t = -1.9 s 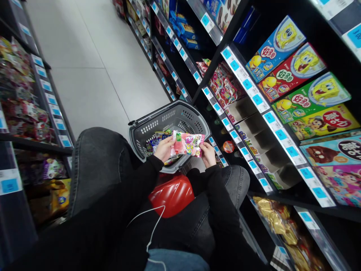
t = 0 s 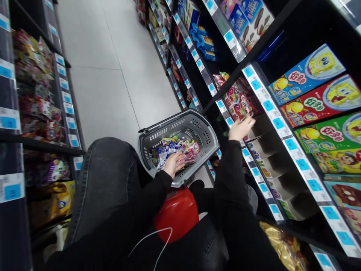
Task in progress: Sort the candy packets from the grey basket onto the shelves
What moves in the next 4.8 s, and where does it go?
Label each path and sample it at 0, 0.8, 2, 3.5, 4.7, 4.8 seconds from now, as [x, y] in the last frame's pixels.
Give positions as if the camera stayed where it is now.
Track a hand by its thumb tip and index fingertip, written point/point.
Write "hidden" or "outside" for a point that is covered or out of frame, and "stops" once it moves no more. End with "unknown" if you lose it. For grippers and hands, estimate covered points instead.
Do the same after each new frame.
red gummy packet: [243, 108] [247, 117] [202, 164] [200, 163] [201, 159] [202, 159]
left hand: [181, 152]/[182, 153] [187, 156]/[189, 157] [198, 168]/[197, 157] [194, 166]/[193, 162] [193, 160]/[197, 156] [193, 161]/[197, 156]
right hand: [236, 122]/[239, 115] [256, 122]/[252, 120] [208, 169]/[209, 164] [208, 167]/[204, 167] [212, 163]/[212, 158] [213, 162]/[213, 158]

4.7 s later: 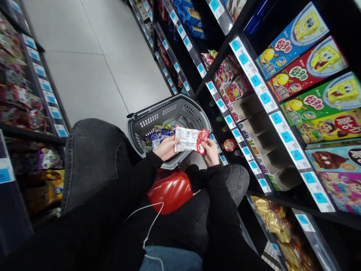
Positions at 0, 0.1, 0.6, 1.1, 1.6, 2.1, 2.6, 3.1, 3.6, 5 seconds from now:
red gummy packet: [191, 140] [191, 140] [179, 142] [171, 149] [153, 144] stops
red gummy packet: [237, 89] [237, 89] [237, 89] [237, 89] [231, 89] [234, 90] [199, 151] [191, 148] [191, 147] [191, 144]
left hand: [181, 140]/[186, 136] [181, 141]/[186, 137] [168, 134]/[167, 131] [166, 135]/[167, 133] [173, 137]/[173, 136] [176, 136]/[176, 137] [181, 146]/[191, 135] [186, 147]/[189, 138] [185, 149]/[186, 142] [183, 145]/[180, 135]
right hand: [200, 142]/[201, 138] [201, 142]/[202, 138] [192, 145]/[187, 144] [179, 149]/[175, 146] [235, 98]/[243, 86] [239, 99]/[239, 97] [210, 142]/[209, 140] [205, 144]/[203, 139] [199, 148]/[197, 145] [199, 146]/[203, 141]

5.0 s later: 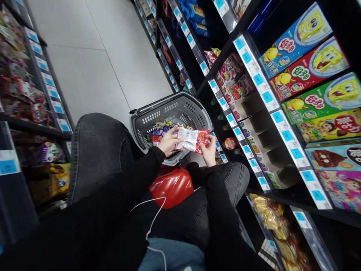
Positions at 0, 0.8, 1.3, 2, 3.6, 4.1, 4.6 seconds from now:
red gummy packet: [193, 140] [195, 139] [191, 137] [190, 138] [174, 138] [174, 138] hidden
red gummy packet: [242, 87] [242, 87] [242, 87] [242, 87] [236, 87] [230, 96] [182, 131]
left hand: [185, 141]/[182, 131] [184, 140]/[185, 134] [180, 136]/[178, 134] [180, 131]/[177, 129] [174, 134]/[176, 134] [178, 135]/[178, 136] [177, 133]/[179, 122]
right hand: [200, 143]/[205, 138] [206, 140]/[205, 138] [206, 141]/[202, 140] [202, 140]/[204, 140] [240, 90]/[242, 89] [238, 101]/[238, 100] [197, 129]/[195, 125]

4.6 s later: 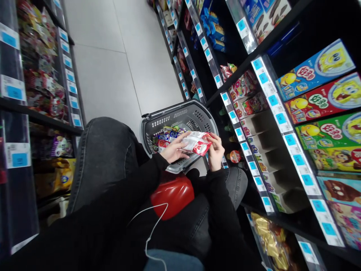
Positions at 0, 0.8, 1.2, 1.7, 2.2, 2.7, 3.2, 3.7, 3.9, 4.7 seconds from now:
left hand: [189, 144]/[191, 132] [191, 146]/[187, 140] [189, 145]/[184, 144] [191, 145]/[186, 146] [187, 142]/[182, 134] [191, 153]/[194, 145] [190, 153]/[194, 147] [193, 154]/[191, 149] [192, 149]/[187, 147] [185, 144]/[185, 142]
right hand: [209, 141]/[207, 138] [202, 147]/[200, 144] [201, 148]/[198, 145] [199, 145]/[200, 148] [198, 146]/[196, 145] [205, 149]/[203, 147] [207, 147]/[205, 145] [211, 143]/[212, 138] [212, 143]/[215, 136] [213, 143]/[209, 142]

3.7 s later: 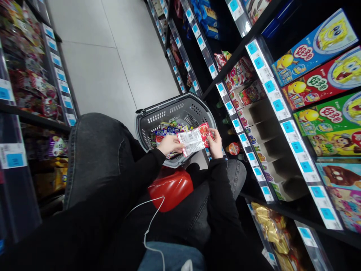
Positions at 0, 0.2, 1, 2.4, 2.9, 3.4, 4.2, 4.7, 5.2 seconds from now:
red gummy packet: [194, 140] [194, 138] [189, 137] [176, 139] [176, 139] [176, 139] hidden hidden hidden
red gummy packet: [251, 93] [251, 93] [251, 93] [251, 93] [246, 96] [241, 99] [194, 140] [192, 140] [190, 139]
left hand: [187, 148]/[186, 143] [186, 143]/[182, 140] [179, 138]/[179, 136] [174, 132]/[175, 130] [177, 135]/[177, 133] [183, 138]/[182, 138] [185, 141]/[186, 129] [187, 142]/[185, 135] [185, 142]/[180, 139]

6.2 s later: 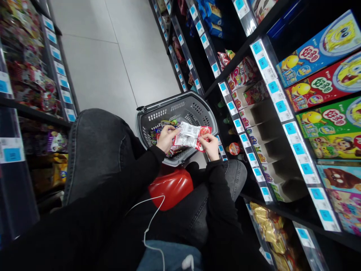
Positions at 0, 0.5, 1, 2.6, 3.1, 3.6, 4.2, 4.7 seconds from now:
red gummy packet: [192, 136] [194, 139] [193, 135] [179, 139] [179, 139] [179, 139] hidden hidden
red gummy packet: [256, 93] [256, 93] [256, 93] [256, 93] [251, 95] [249, 95] [189, 138] [192, 141]
left hand: [181, 131]/[176, 130] [188, 142]/[189, 136] [182, 131]/[186, 131] [174, 130]/[173, 128] [177, 132]/[177, 131] [180, 133]/[179, 133] [183, 133]/[193, 141] [188, 143]/[189, 137]
right hand: [198, 137]/[199, 140] [201, 141]/[206, 143] [206, 136]/[210, 130] [209, 112]/[206, 113] [253, 96]/[255, 93] [261, 97]/[259, 93] [206, 135]/[204, 136] [206, 139]/[204, 136]

